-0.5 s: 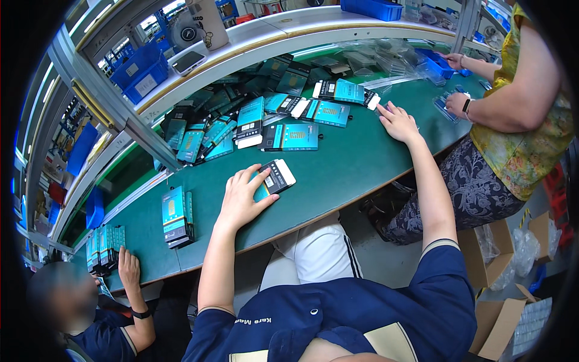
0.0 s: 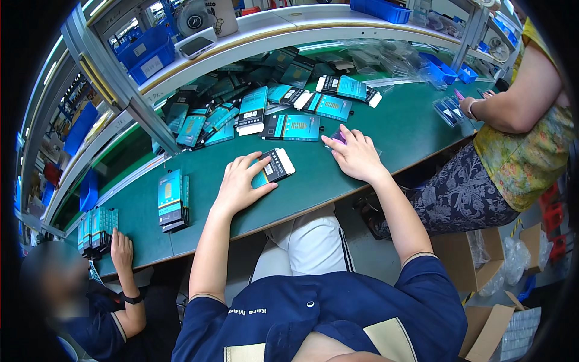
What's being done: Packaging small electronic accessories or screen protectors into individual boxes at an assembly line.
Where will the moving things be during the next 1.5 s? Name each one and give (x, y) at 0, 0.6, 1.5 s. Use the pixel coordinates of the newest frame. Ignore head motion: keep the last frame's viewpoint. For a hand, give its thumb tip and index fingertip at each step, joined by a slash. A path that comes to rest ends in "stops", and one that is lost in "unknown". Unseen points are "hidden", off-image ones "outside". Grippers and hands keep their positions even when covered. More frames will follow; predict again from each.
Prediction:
teal and black retail box: (271, 168) (280, 183) (263, 174)
clear blister tray with pink and purple accessories: (345, 141) (309, 182) hidden
left hand: (273, 187)/(268, 160) (283, 202)/(278, 165) (245, 157)/(239, 158)
right hand: (336, 151)/(326, 138) (308, 200)/(297, 173) (269, 154)/(270, 147)

